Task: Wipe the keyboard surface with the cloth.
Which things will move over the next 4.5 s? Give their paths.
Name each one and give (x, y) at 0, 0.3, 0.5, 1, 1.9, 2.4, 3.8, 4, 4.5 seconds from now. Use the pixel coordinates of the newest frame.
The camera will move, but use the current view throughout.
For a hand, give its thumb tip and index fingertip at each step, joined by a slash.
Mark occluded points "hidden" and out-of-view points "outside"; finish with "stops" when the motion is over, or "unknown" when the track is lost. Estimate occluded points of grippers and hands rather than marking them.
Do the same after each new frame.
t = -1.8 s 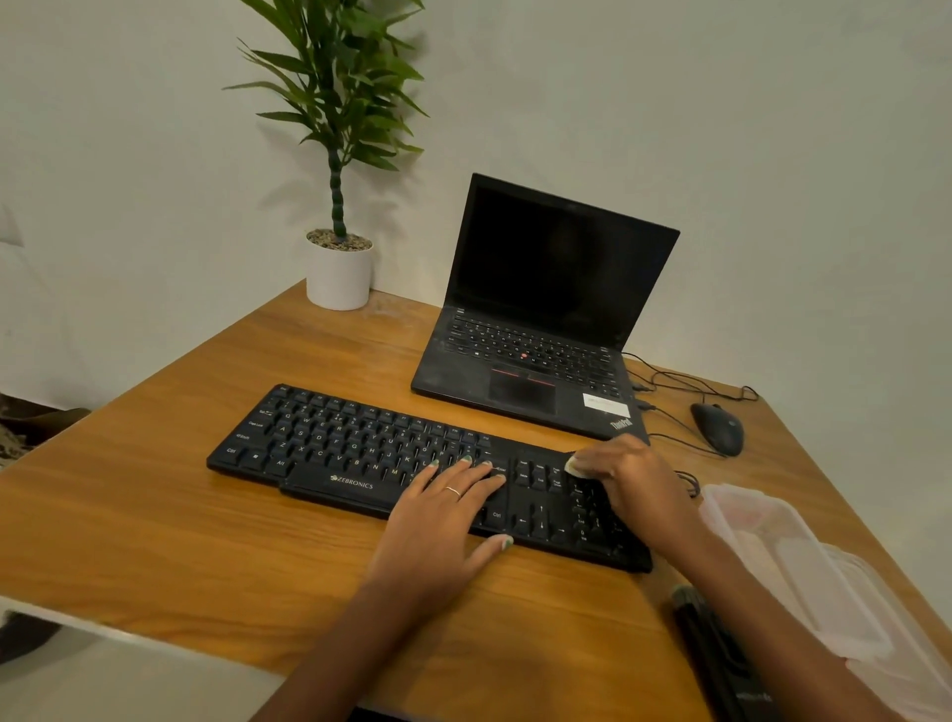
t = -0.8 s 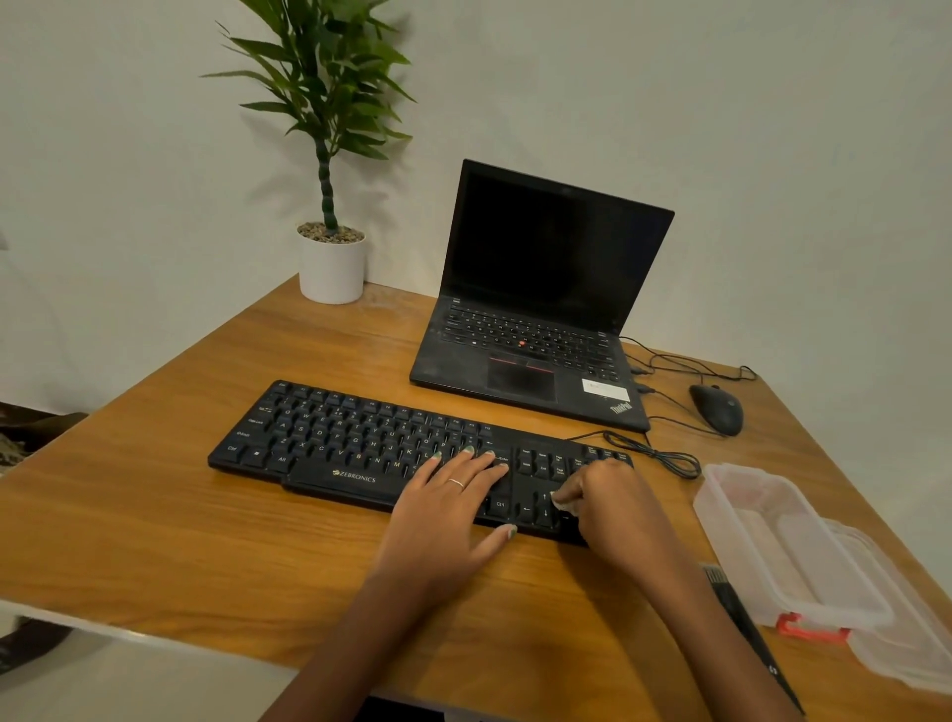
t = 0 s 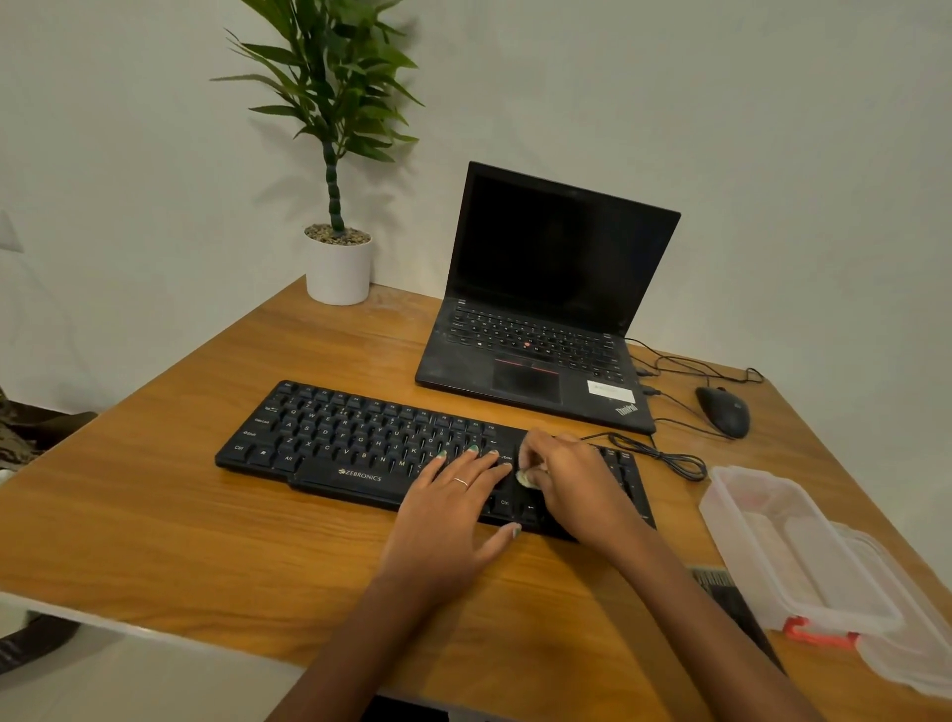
pale yellow cloth: (527, 478) (521, 484) (525, 492) (633, 521) (551, 450) (555, 471) (549, 524) (565, 553) (561, 530)
right hand: (531, 471)/(517, 467) (531, 478)/(519, 479) (534, 484)/(528, 492) (528, 497)/(505, 466) (547, 485)/(541, 435) (552, 479)/(543, 441) (550, 510)/(528, 484) (572, 485)/(565, 463) (525, 552)/(541, 550)

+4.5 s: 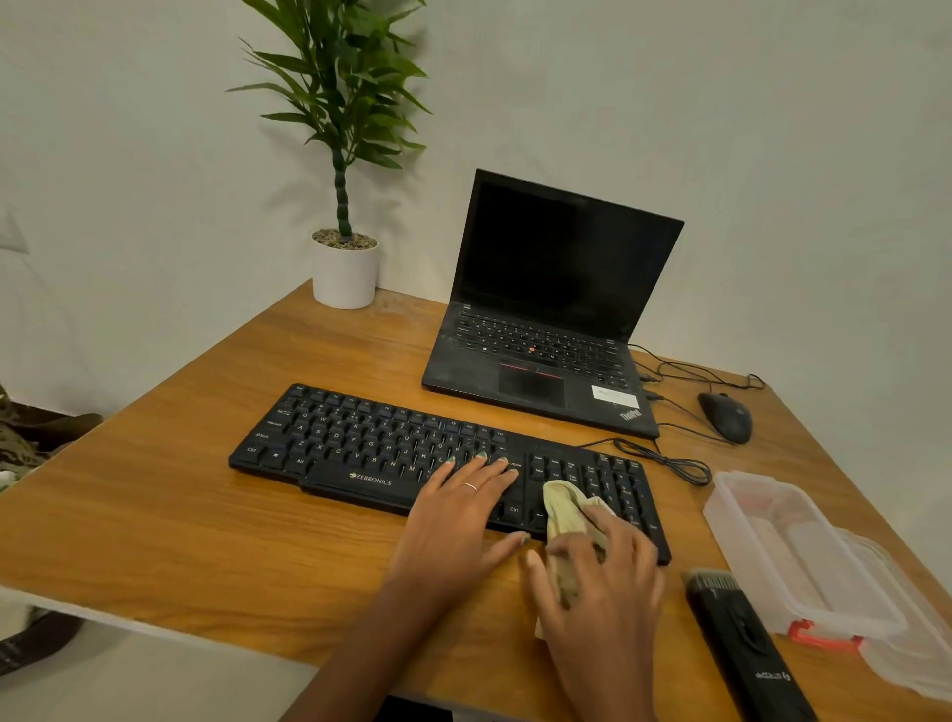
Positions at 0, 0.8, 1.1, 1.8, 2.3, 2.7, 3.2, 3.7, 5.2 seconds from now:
pale yellow cloth: (570, 533) (572, 515) (575, 501) (502, 464) (490, 452) (510, 448) (489, 454) (523, 452) (521, 475)
left hand: (533, 519)/(522, 449) (532, 520)/(521, 449) (534, 521)/(520, 448) (506, 514)/(468, 430) stops
right hand: (534, 554)/(549, 553) (523, 520)/(581, 476) (579, 533)/(587, 477) (516, 496)/(503, 434) (501, 502)/(479, 435) (521, 479)/(505, 424) (485, 503)/(469, 441) (522, 482)/(510, 428) (525, 530)/(503, 460)

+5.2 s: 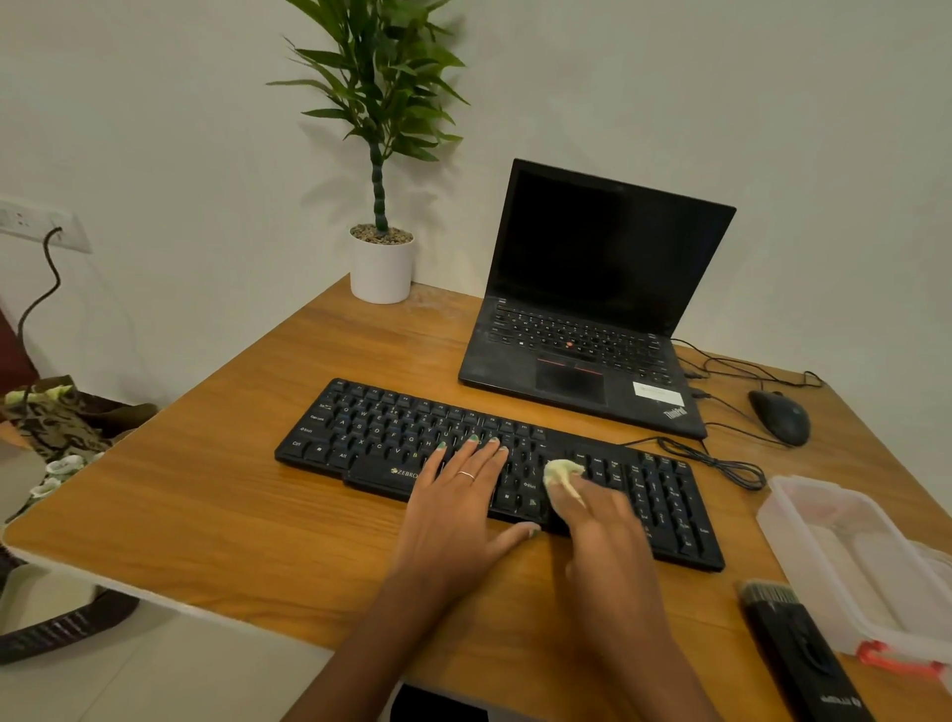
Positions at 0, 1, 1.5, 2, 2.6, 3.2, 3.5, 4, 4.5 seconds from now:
pale yellow cloth: (562, 475) (522, 466) (517, 448) (529, 416) (497, 408) (532, 421) (513, 420) (509, 441) (522, 452)
left hand: (542, 512)/(510, 429) (537, 513)/(498, 427) (540, 518)/(498, 429) (544, 517)/(498, 429) (541, 517)/(499, 430) (545, 520)/(500, 428) (543, 518)/(490, 421) (540, 513)/(485, 421) (496, 503)/(447, 412)
right hand: (567, 532)/(544, 459) (524, 514)/(503, 459) (523, 482)/(502, 430) (536, 446)/(516, 405) (500, 434)/(480, 402) (540, 424)/(512, 402) (539, 442)/(499, 410) (510, 472)/(495, 421) (524, 498)/(505, 438)

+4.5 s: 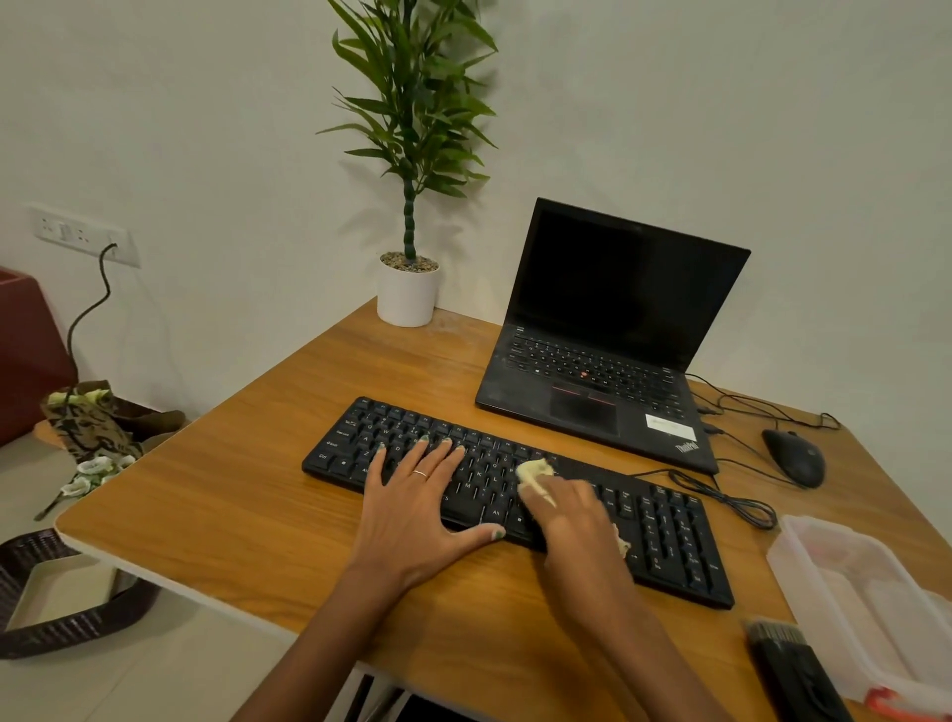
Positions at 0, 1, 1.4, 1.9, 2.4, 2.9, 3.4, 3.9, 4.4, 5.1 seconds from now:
pale yellow cloth: (534, 475) (511, 466) (533, 468) (542, 469) (504, 481) (508, 456) (527, 441) (508, 444) (519, 439) (493, 449)
left hand: (507, 522)/(464, 433) (508, 524)/(468, 438) (510, 527)/(469, 440) (509, 529)/(468, 441) (509, 524)/(467, 442) (508, 521)/(468, 438) (508, 521)/(467, 438) (478, 477)/(426, 422) stops
right hand: (535, 520)/(518, 461) (547, 516)/(502, 464) (545, 505)/(515, 459) (551, 502)/(527, 459) (519, 528)/(490, 495) (526, 489)/(488, 455) (543, 470)/(510, 439) (514, 468)/(494, 438) (531, 448)/(511, 423) (504, 458)/(484, 441)

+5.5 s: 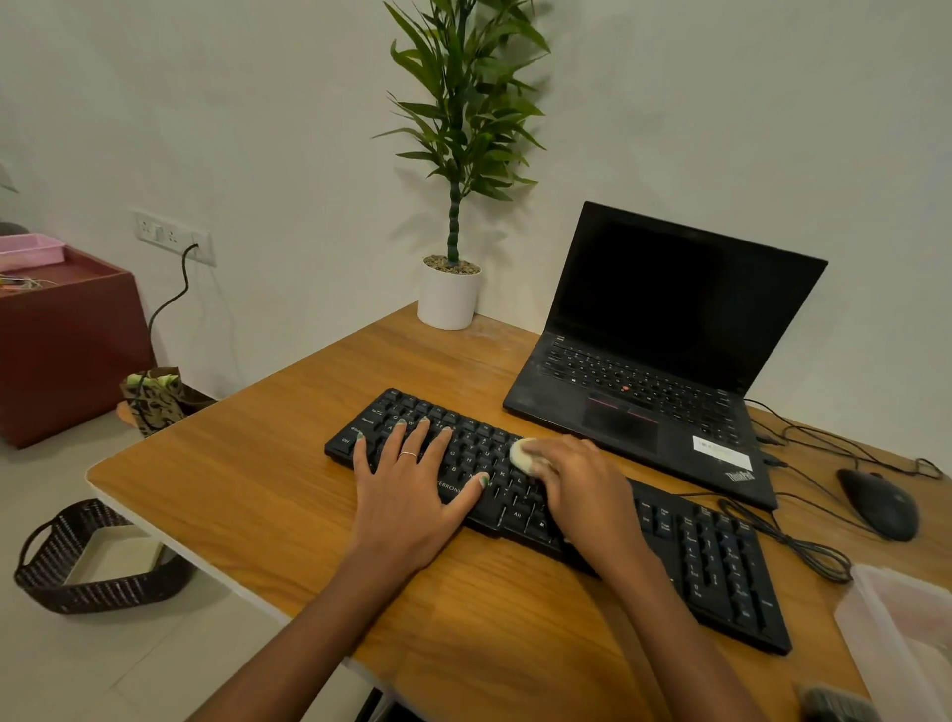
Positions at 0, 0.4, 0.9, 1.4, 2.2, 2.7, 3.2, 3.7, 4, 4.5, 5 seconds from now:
pale yellow cloth: (524, 456) (510, 463) (511, 469) (494, 475) (479, 477) (511, 465) (508, 458) (509, 449) (514, 448) (540, 441) (513, 434)
left hand: (481, 472)/(448, 419) (474, 468)/(448, 418) (456, 461)/(447, 417) (426, 432)/(414, 406) (435, 441)/(400, 403) (435, 440)/(400, 402) (448, 442)/(416, 396) (468, 454)/(445, 408) stops
right hand: (534, 456)/(517, 434) (510, 480)/(492, 452) (523, 474)/(498, 446) (513, 485)/(482, 464) (492, 504)/(456, 473) (527, 485)/(497, 447) (525, 490)/(494, 459) (514, 481)/(494, 446) (523, 477)/(500, 446) (554, 458)/(528, 427) (534, 449)/(507, 420)

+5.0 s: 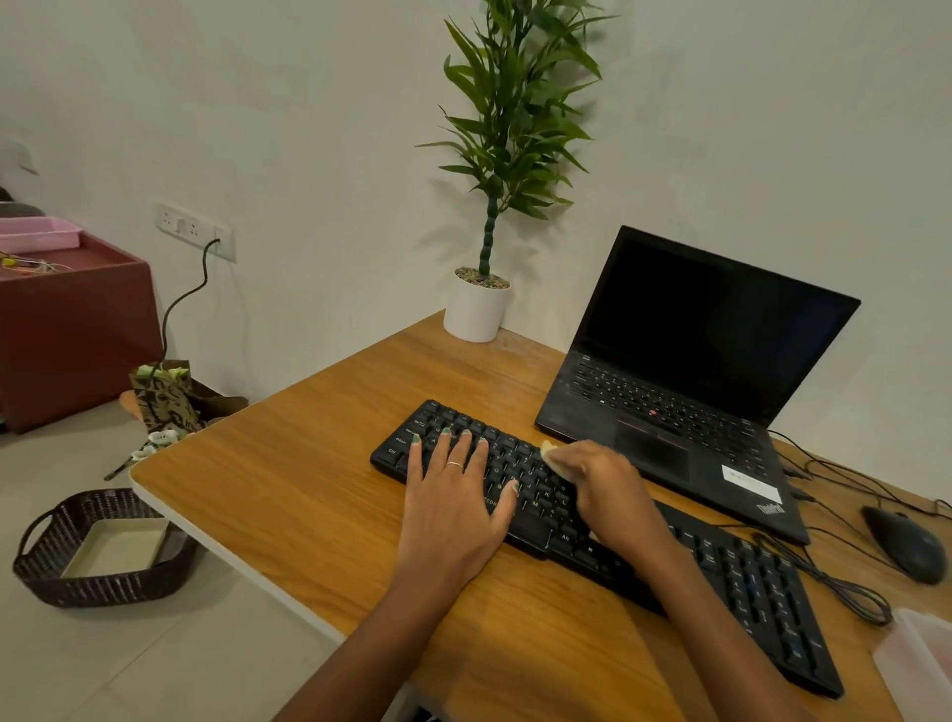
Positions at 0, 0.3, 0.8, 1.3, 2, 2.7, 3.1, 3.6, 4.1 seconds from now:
pale yellow cloth: (552, 454) (562, 452) (532, 444) (540, 445) (513, 473) (524, 459) (521, 461) (500, 471) (541, 502)
left hand: (514, 477)/(484, 428) (513, 476)/(483, 428) (512, 476)/(483, 427) (512, 477)/(485, 427) (498, 470)/(484, 426) (468, 457)/(460, 419) (442, 451)/(432, 411) (424, 450)/(433, 419) (422, 453)/(434, 420)
right hand: (573, 471)/(546, 440) (584, 470)/(553, 445) (561, 464)/(525, 437) (559, 466)/(526, 444) (544, 475)/(501, 451) (543, 486)/(506, 449) (544, 494)/(502, 459) (526, 494)/(482, 462) (561, 514)/(521, 487)

